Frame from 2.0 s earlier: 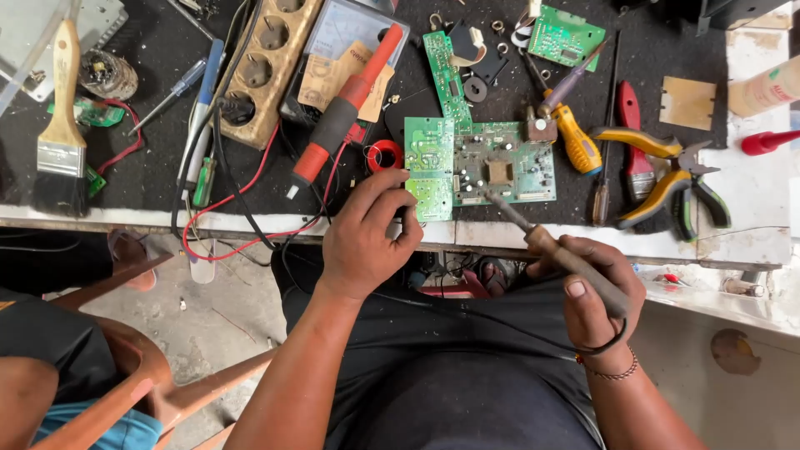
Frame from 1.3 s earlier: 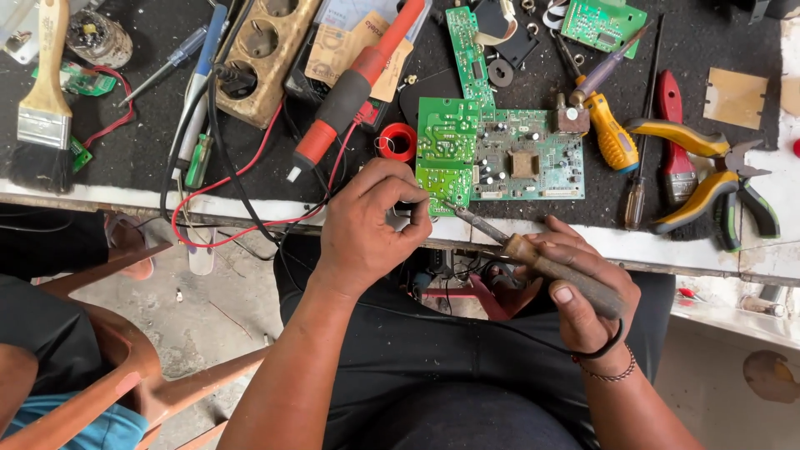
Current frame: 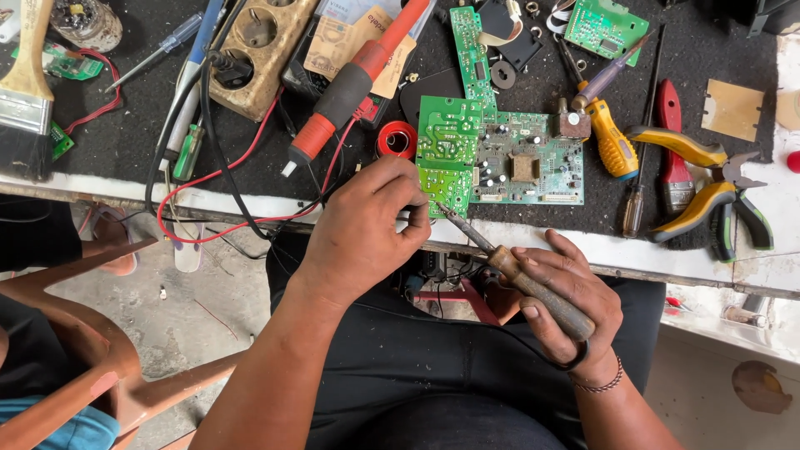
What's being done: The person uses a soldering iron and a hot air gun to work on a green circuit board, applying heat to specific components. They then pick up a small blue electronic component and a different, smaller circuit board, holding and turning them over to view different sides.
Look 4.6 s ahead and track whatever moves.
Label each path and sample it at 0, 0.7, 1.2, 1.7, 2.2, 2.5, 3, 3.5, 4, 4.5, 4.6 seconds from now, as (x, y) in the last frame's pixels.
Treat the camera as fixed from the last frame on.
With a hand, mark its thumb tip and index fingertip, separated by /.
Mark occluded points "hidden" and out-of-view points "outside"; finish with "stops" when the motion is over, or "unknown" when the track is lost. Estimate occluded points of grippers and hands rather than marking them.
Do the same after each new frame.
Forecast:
left hand: (415, 196)/(414, 207) (422, 203)/(412, 209) (420, 204)/(411, 213) (389, 187)/(407, 184) (396, 196)/(434, 174) (401, 206)/(442, 185) (406, 209)/(444, 191) (411, 202)/(444, 189) (415, 202)/(445, 190) (396, 204)/(417, 174) (403, 219)/(424, 174)
right hand: (524, 297)/(523, 261) (529, 305)/(525, 268) (526, 305)/(523, 269) (527, 304)/(526, 270) (526, 308)/(522, 274) stops

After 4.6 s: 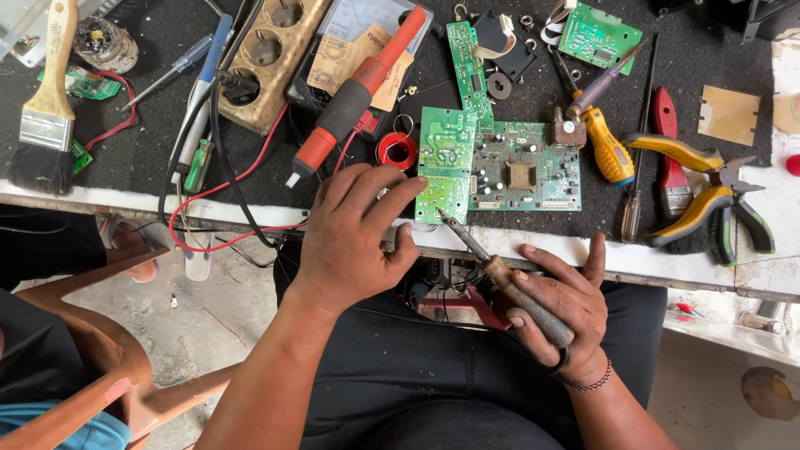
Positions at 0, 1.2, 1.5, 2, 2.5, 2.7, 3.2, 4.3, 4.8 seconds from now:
red and black desoldering pump: (358, 91) (353, 91) (277, 74) (235, 126) (251, 187) (240, 178) (275, 135) (374, 156) (398, 176)
left hand: (402, 226)/(422, 183) (373, 121)/(343, 98) (304, 84)/(280, 26) (205, 118)/(246, 53) (55, 212)/(284, 223) (107, 153)/(279, 211) (276, 116)/(293, 86) (409, 174)/(385, 115) (443, 199)/(439, 169)

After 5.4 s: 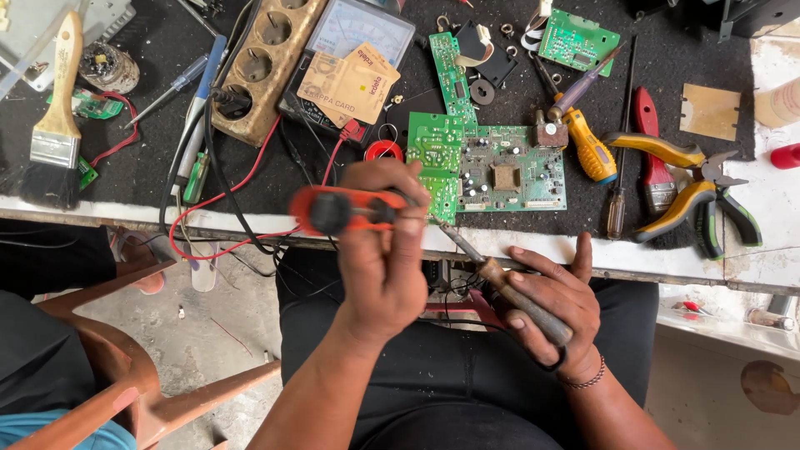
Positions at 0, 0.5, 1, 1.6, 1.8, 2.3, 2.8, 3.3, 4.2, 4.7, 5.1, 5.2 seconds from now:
wooden-handled soldering iron: (502, 280) (520, 276) (520, 274) (526, 274) (523, 273) (520, 272) (526, 270) (515, 276) (506, 276) stops
red and black desoldering pump: (362, 210) (201, 223) (233, 188) (272, 108) (290, 105) (313, 18) (304, 46) stops
left hand: (409, 211)/(414, 198) (35, 280)/(254, 258) (197, 174)/(269, 183) (291, 122)/(278, 96) (313, 121)/(279, 56) (318, 49)/outside (366, 198)/(400, 180) (387, 209)/(406, 183) (402, 211)/(417, 207) stops
right hand: (515, 315)/(508, 283) (532, 314)/(531, 276) (535, 313)/(532, 277) (536, 315)/(534, 275) (534, 314)/(533, 275) (532, 312)/(529, 275) (537, 313)/(538, 273) (529, 315)/(527, 276) (521, 309)/(517, 276) stops

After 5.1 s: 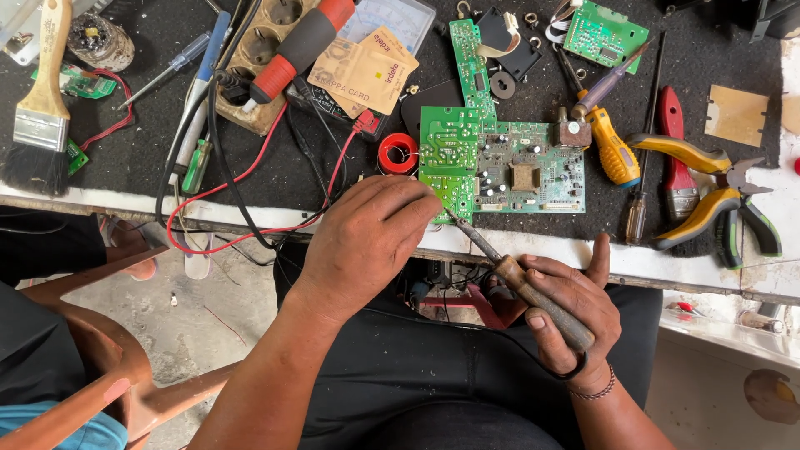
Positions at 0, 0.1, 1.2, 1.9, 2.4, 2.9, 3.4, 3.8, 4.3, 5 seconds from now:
red and black desoldering pump: (318, 26) (318, 26) (318, 26) (318, 26) (318, 26) outside (284, 84) (341, 135) (331, 138) (354, 167)
left hand: (418, 208)/(434, 209) (418, 208)/(436, 207) (420, 207)/(436, 210) (352, 182)/(370, 173) (310, 65)/(250, 11) (294, 16)/outside (253, 89)/(287, 28) (308, 134)/(383, 112) (365, 167)/(366, 112) (395, 183)/(396, 162)

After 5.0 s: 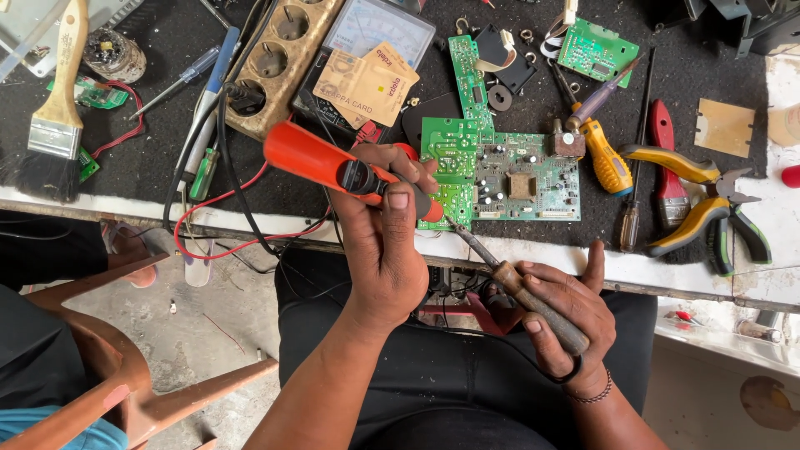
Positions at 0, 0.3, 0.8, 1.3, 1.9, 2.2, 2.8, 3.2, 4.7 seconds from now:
wooden-handled soldering iron: (516, 284) (516, 284) (516, 285) (517, 284) (521, 284) (552, 280) (587, 233) (591, 230) (594, 205)
red and black desoldering pump: (360, 176) (362, 190) (382, 227) (395, 243) (359, 202) (277, 192) (344, 181) (316, 4) (324, 40)
left hand: (399, 191)/(400, 172) (406, 203)/(400, 177) (431, 226)/(433, 209) (443, 232)/(441, 215) (396, 203)/(401, 187) (305, 198)/(323, 176) (359, 205)/(337, 157) (331, 25)/outside (439, 227)/(434, 229)
right hand: (531, 319)/(525, 286) (531, 318)/(526, 286) (532, 318)/(526, 286) (532, 318)/(526, 286) (535, 318)/(530, 284) (567, 318)/(570, 273) (575, 279)/(595, 246) (578, 272)/(594, 240) (534, 267)/(590, 232)

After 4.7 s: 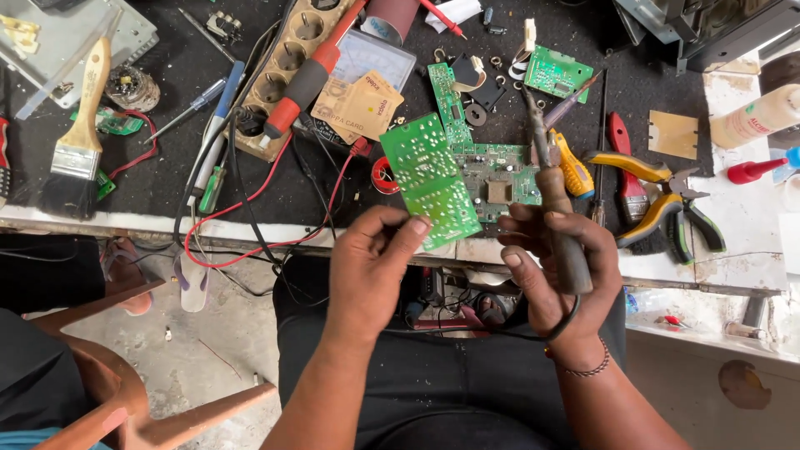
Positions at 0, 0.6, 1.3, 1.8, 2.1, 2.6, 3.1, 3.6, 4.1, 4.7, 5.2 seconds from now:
wooden-handled soldering iron: (555, 198) (573, 176) (561, 163) (575, 234) (579, 259) (548, 257) (537, 254) (535, 255) stops
bright green rectangular circuit board: (430, 181) (460, 195) (449, 190) (430, 175) (418, 182) stops
left hand: (424, 224)/(420, 227) (452, 250)/(458, 212) (457, 244)/(467, 204) (468, 220)/(467, 205) (458, 224)/(449, 176) (462, 224)/(457, 193) (472, 215)/(465, 207) (460, 230)/(455, 203) (460, 228)/(454, 203) (465, 223)/(457, 201) (466, 217)/(456, 200)
right hand: (509, 255)/(554, 221) (519, 229)/(578, 199) (510, 219)/(565, 188) (596, 278)/(592, 226) (615, 298)/(595, 250) (583, 283)/(562, 242) (568, 281)/(549, 241) (565, 283)/(548, 242) (562, 280)/(545, 245) stops

